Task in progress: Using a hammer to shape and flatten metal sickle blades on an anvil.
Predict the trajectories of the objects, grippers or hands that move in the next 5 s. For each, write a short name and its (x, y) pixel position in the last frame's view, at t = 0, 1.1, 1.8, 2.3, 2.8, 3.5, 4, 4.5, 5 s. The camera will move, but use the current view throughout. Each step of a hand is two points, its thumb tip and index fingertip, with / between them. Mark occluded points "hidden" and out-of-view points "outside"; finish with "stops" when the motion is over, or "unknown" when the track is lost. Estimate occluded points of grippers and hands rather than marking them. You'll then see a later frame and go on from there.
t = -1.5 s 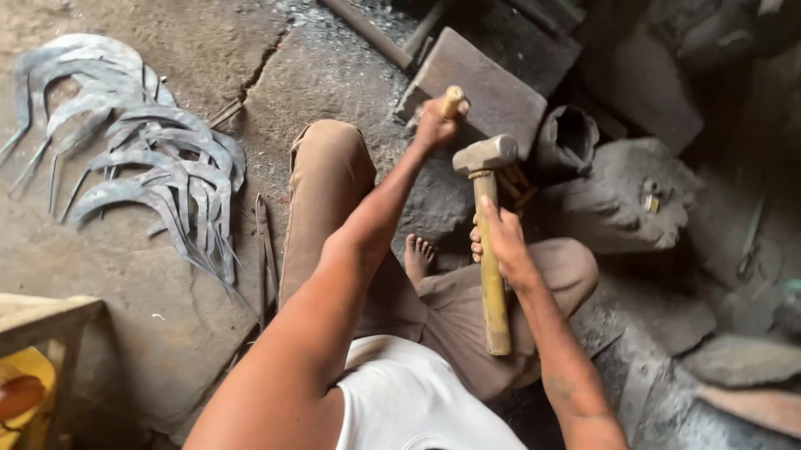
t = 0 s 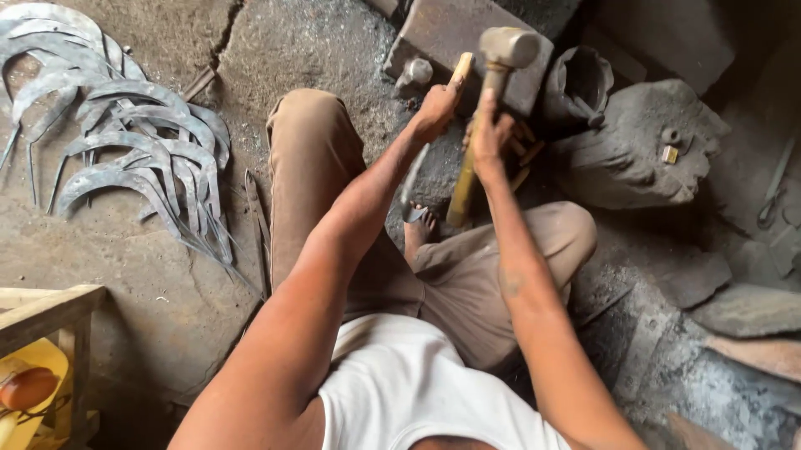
sledge hammer with yellowish handle: (484, 115) (496, 120) (542, 106) (518, 119) (508, 135) (635, 93) (552, 89) (557, 85) (519, 97)
sickle with wooden handle: (444, 106) (396, 33) (460, 97) (458, 119) (460, 109) (451, 90) (438, 96) (429, 95) (412, 97)
left hand: (460, 77)/(455, 104) outside (437, 134)/(432, 141) (438, 139)/(437, 164) (441, 130)/(437, 157) (452, 132)/(447, 152) (446, 136)/(449, 159) (440, 137)/(447, 162) (429, 134)/(437, 159)
right hand: (493, 93)/(480, 120) (503, 85)/(489, 118) (564, 92)/(532, 113) (540, 87)/(513, 113) (497, 120)/(497, 141) (558, 92)/(568, 93) (503, 102)/(518, 106) (533, 81)/(543, 93) (500, 110)/(513, 111)

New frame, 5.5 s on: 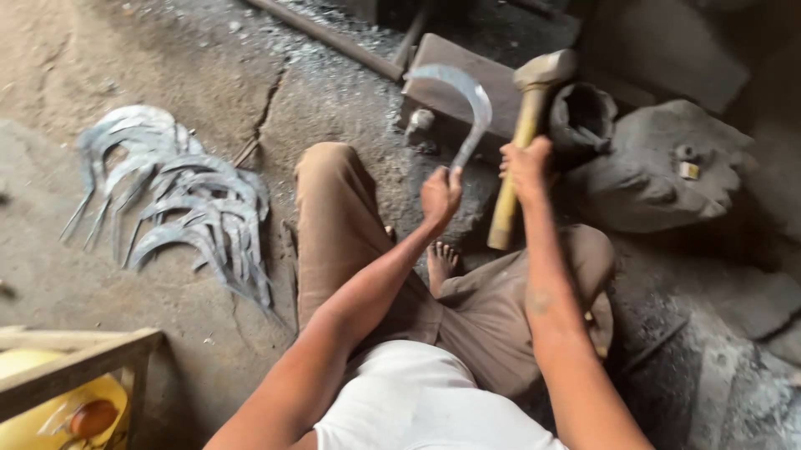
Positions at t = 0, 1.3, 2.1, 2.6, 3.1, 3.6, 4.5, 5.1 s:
sledge hammer with yellowish handle: (524, 135) (501, 136) (493, 109) (493, 109) (493, 109) (493, 109) (510, 140) (501, 135)
sickle with wooden handle: (478, 127) (450, 117) (391, 102) (216, 157) (126, 156) hidden hidden hidden
curved steel sickle blade with thin tang: (200, 241) (200, 241) (200, 241) (200, 241) (200, 241) (200, 241) (474, 114) (480, 130)
left hand: (455, 163)/(449, 175) (446, 149)/(447, 168) (406, 115)/(401, 107) (215, 199)/(219, 195) (126, 187)/(124, 188) (227, 220)/(222, 224) (452, 143)/(456, 155) (460, 151)/(460, 168)
right hand: (505, 144)/(515, 148) (484, 143)/(488, 145) (426, 178)/(429, 165) (478, 142)/(484, 138) (462, 120)/(468, 115) (466, 124)/(470, 118) (498, 140)/(500, 147) (500, 143)/(516, 132)

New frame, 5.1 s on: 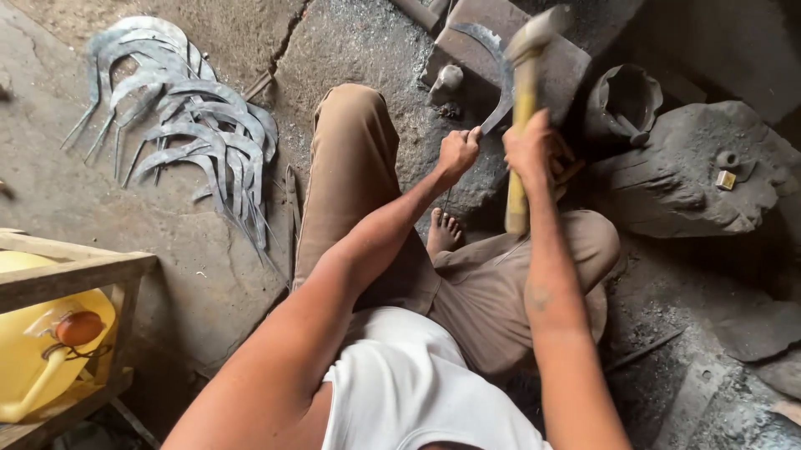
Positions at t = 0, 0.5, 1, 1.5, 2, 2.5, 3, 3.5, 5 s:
sledge hammer with yellowish handle: (524, 110) (531, 105) (549, 128) (627, 77) (591, 93) (581, 97) (550, 118) (545, 130) (626, 95)
curved steel sickle blade with thin tang: (503, 103) (509, 95) (477, 72) (477, 77) (477, 75) (466, 80) (451, 72) (475, 59) (466, 91)
left hand: (478, 122)/(475, 140) (481, 120)/(477, 147) (481, 106)/(469, 138) (482, 105)/(468, 133) (481, 105)/(463, 129) (478, 118)/(467, 143) (464, 110)/(465, 136) (480, 106)/(482, 108) (435, 114)/(429, 116)
right hand: (522, 119)/(541, 109) (521, 118)/(537, 117) (528, 133)/(537, 136) (549, 115)/(571, 107) (552, 107)/(564, 115) (544, 113)/(561, 115) (527, 126)/(539, 125) (493, 114)/(502, 114) (571, 93)/(598, 88)

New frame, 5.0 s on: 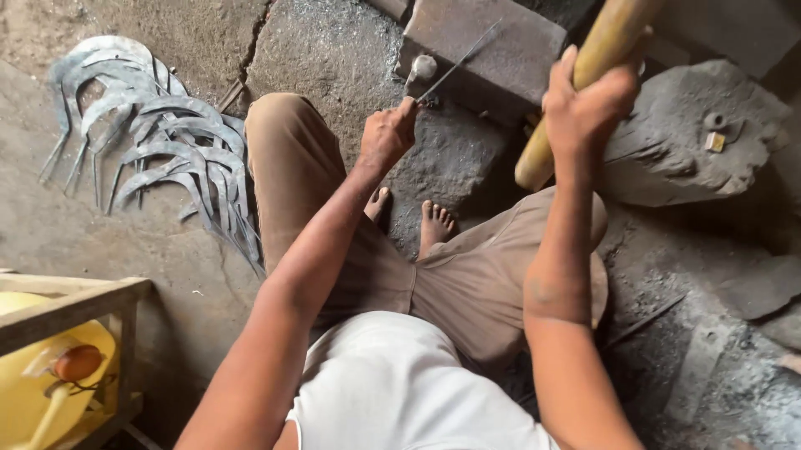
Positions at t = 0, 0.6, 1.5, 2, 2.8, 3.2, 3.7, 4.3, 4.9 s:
sledge hammer with yellowish handle: (598, 63) (550, 74) (501, 134) (550, 139) stops
curved steel sickle blade with thin tang: (444, 77) (450, 70) (392, 99) (357, 139) (410, 171) (684, 188) (499, 234) (501, 221) (504, 232)
short wooden sickle handle: hidden hidden hidden (565, 300) (632, 244) (666, 187) (733, 70) (720, 79) (653, 96)
left hand: (416, 106)/(410, 109) (418, 108)/(408, 115) (375, 112)/(387, 114) (351, 100)/(368, 100) (419, 173)/(424, 164) (602, 197)/(613, 213) (435, 264)/(444, 275) (436, 254)/(437, 266) (450, 274)/(459, 280)
right hand: (548, 65)/(577, 55) (521, 81)/(540, 72) (500, 93)/(513, 92) (563, 284)/(566, 289) (645, 244)/(634, 235) outside outside outside/(788, 22) outside/(727, 29)

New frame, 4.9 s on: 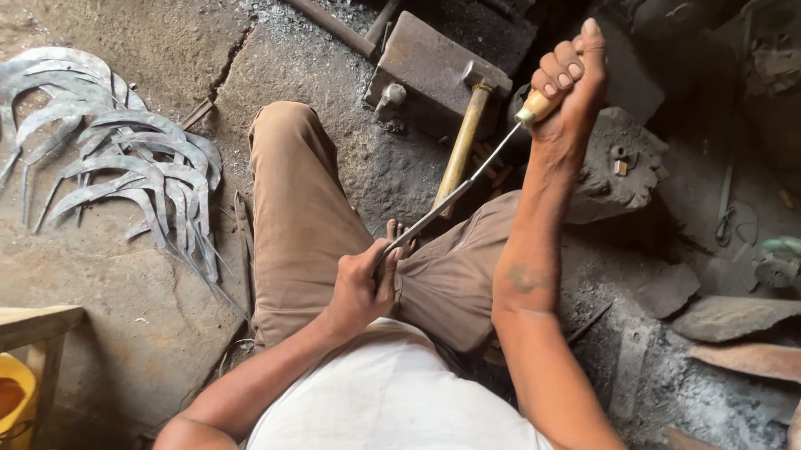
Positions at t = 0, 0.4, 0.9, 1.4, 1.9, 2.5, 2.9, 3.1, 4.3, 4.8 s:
sledge hammer with yellowish handle: (466, 135) (466, 135) (466, 135) (466, 135) (466, 135) (466, 135) (466, 135) (466, 135) (494, 185) (505, 122)
curved steel sickle blade with thin tang: (441, 209) (423, 218) (457, 266) (416, 265) (401, 270) (418, 166) (401, 132) (407, 129) (412, 126) (418, 133)
short wooden sickle handle: (544, 100) (531, 111) (645, 227) (563, 153) (551, 165) (529, 122) (434, 108) (433, 91) (436, 75) (438, 81)
left hand: (394, 250)/(402, 258) (389, 253)/(389, 256) (427, 267)/(432, 288) (403, 278)/(387, 301) (391, 282)/(377, 305) (399, 182)/(382, 181) (389, 123)/(383, 131) (383, 82)/(386, 83) (453, 91)/(441, 86) (458, 103)/(450, 102)
right hand: (611, 29)/(585, 51) (578, 44)/(568, 78) outside/(747, 211) (516, 137)/(518, 147) (528, 139)/(530, 150) (587, 70)/(572, 108) (415, 82)/(422, 104) (412, 72)/(421, 91) (483, 160)/(491, 164) (465, 107)/(476, 102)

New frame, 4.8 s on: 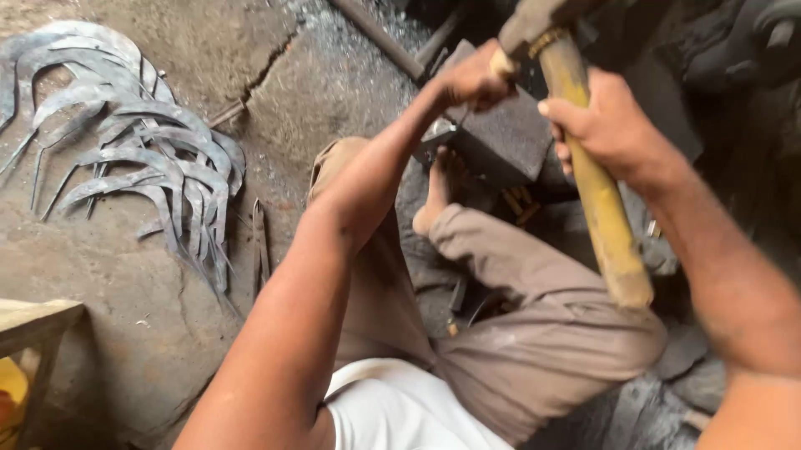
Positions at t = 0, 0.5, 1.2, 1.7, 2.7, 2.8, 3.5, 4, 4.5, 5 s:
sledge hammer with yellowish handle: (582, 138) (580, 134) (552, 149) (555, 144) (617, 85) (609, 78) (658, 208) (598, 146) (519, 178) (744, 183)
curved steel sickle blade with thin tang: (463, 119) (462, 123) (455, 128) (458, 128) (450, 138) (451, 137) hidden hidden hidden hidden
short wooden sickle handle: (501, 65) (502, 75) (488, 88) (490, 89) (481, 101) (484, 101) (499, 99) (479, 124) (464, 128) (488, 109)
left hand: (517, 95)/(508, 91) (516, 105)/(494, 101) (503, 108)/(490, 106) (505, 116)/(485, 113) (495, 126)/(477, 126) (496, 126)/(477, 126) (504, 121)/(492, 104) (482, 136)/(465, 136) (478, 131)/(462, 132) (505, 113)/(491, 120)
right hand: (542, 110)/(553, 106) (554, 100)/(561, 113) (518, 122)/(528, 127) (526, 111)/(539, 123) (570, 62)/(578, 63) (555, 76)/(562, 83) (618, 202)/(625, 202) (566, 139)/(562, 158) (517, 152)/(518, 161) (690, 167)/(691, 175)

